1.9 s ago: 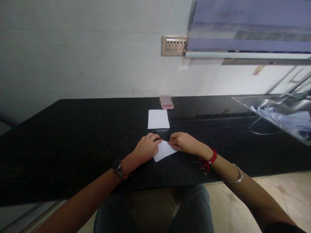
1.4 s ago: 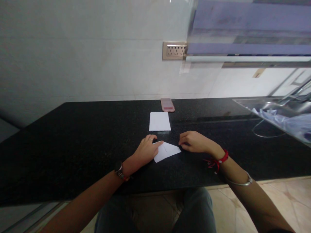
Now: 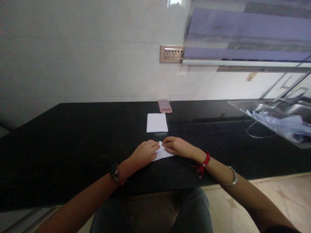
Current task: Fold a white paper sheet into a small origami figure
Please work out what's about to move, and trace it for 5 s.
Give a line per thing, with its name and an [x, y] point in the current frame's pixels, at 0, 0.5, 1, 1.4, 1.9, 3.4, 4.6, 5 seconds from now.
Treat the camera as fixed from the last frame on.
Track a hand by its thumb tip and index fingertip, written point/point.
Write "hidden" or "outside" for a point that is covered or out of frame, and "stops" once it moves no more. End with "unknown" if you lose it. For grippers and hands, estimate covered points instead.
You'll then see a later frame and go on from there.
left hand: [156, 154]/[160, 149] [156, 152]/[160, 148] [155, 150]/[160, 148] [156, 152]/[161, 149] [157, 153]/[161, 150] [158, 162]/[152, 159] [156, 157]/[156, 156] [155, 157]/[156, 156]
right hand: [165, 150]/[161, 148] [165, 150]/[160, 147] [165, 150]/[160, 147] [165, 150]/[160, 147] [165, 150]/[160, 147] [164, 149]/[159, 143] [168, 161]/[164, 153] [170, 155]/[168, 156]

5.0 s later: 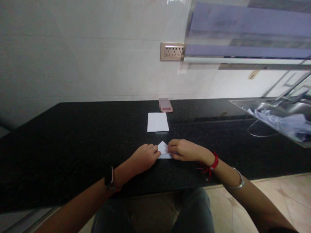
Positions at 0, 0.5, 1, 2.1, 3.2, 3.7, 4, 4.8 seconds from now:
left hand: [156, 156]/[157, 156] [152, 150]/[153, 153] [155, 154]/[159, 154] [154, 159]/[161, 155] [148, 155]/[158, 154] [149, 155]/[157, 155] [146, 156]/[156, 156] [141, 157]/[144, 160]
right hand: [172, 155]/[170, 156] [171, 149]/[165, 148] [170, 148]/[163, 151] [170, 157]/[162, 155] [172, 153]/[163, 152] [178, 154]/[173, 156] [175, 149]/[172, 151] [169, 154]/[164, 153]

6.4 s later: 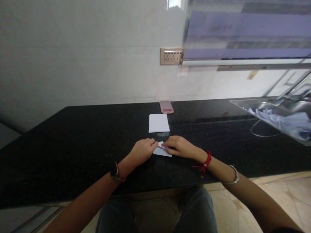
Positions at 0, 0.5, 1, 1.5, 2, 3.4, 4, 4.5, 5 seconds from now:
folded white paper sheet: [160, 150] [157, 137] [162, 144] [164, 150] [164, 152] [165, 155] [165, 156] [165, 155] [167, 154]
left hand: [154, 147]/[156, 146] [151, 141]/[155, 136] [158, 145]/[158, 145] [156, 150]/[160, 146] [156, 151]/[159, 147] [154, 153]/[155, 156] [154, 156]/[157, 156] [152, 161]/[157, 159] [158, 158]/[161, 157]
right hand: [166, 150]/[161, 147] [165, 144]/[163, 129] [167, 144]/[164, 126] [168, 147]/[163, 134] [169, 148]/[162, 142] [171, 153]/[167, 152] [169, 152]/[169, 153] [171, 151]/[171, 152] [172, 148]/[173, 149]

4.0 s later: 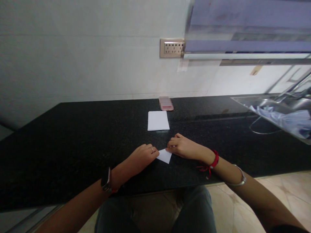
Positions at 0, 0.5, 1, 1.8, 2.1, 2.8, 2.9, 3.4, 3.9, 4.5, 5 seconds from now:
folded white paper sheet: [164, 155] [165, 154] [167, 153] [167, 150] [165, 150] [165, 150] [165, 150] [167, 150] [161, 146] [159, 142] [158, 143]
left hand: [154, 156]/[156, 155] [151, 160]/[156, 158] [157, 157]/[160, 156] [155, 159]/[162, 150] [155, 156]/[161, 150] [157, 149]/[159, 145] [160, 152]/[163, 148] [159, 154]/[163, 149] [157, 147]/[158, 145] [161, 147]/[160, 139] [159, 145]/[159, 138]
right hand: [169, 151]/[168, 152] [171, 150]/[171, 150] [172, 147]/[173, 147] [180, 141]/[174, 142] [166, 145]/[163, 143] [168, 144]/[167, 146] [167, 145]/[166, 146] [176, 144]/[176, 144] [170, 133]/[167, 134] [159, 139]/[157, 133] [158, 140]/[156, 135]

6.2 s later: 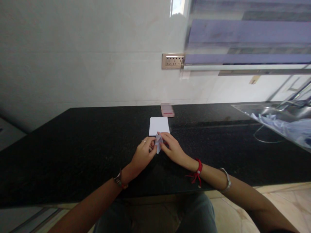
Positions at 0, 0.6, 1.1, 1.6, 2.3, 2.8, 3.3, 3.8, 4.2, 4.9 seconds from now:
folded white paper sheet: [158, 142] [158, 142] [158, 146] [162, 150] [156, 158] [158, 154] [156, 151] [161, 147] [161, 147] [159, 149]
left hand: [156, 146]/[158, 141] [151, 143]/[154, 140] [151, 144]/[157, 139] [158, 148]/[157, 138] [157, 149]/[156, 141] [158, 148]/[158, 145] [157, 148]/[151, 139] [158, 148]/[158, 143] [159, 151]/[154, 146] [156, 147]/[157, 149]
right hand: [161, 143]/[155, 134] [166, 140]/[157, 137] [165, 145]/[157, 140] [166, 145]/[157, 141] [162, 153]/[158, 154] [161, 143]/[160, 145] [163, 148]/[156, 145] [162, 147]/[161, 147] [160, 148]/[164, 148] [161, 146]/[165, 150]

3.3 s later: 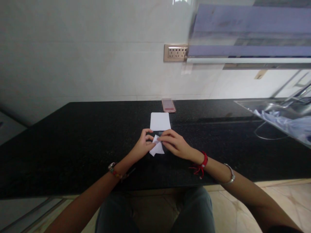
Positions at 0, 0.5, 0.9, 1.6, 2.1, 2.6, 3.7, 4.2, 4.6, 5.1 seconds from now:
folded white paper sheet: [157, 146] [162, 142] [162, 142] [160, 144] [160, 143] [159, 138] [156, 148] [156, 154] stops
left hand: [158, 143]/[152, 134] [159, 144]/[159, 138] [160, 146]/[155, 141] [157, 142]/[158, 145] [157, 143]/[159, 144] [159, 144]/[160, 142] [154, 143]/[156, 141] [157, 146]/[157, 148] [156, 148]/[156, 150] [157, 145]/[156, 144]
right hand: [164, 143]/[157, 141] [163, 142]/[162, 142] [161, 144]/[165, 143] [162, 141]/[166, 145] [161, 142]/[164, 145] [164, 144]/[161, 145] [161, 146]/[158, 141] [161, 146]/[160, 144] [161, 150]/[158, 145] [163, 148]/[162, 145]

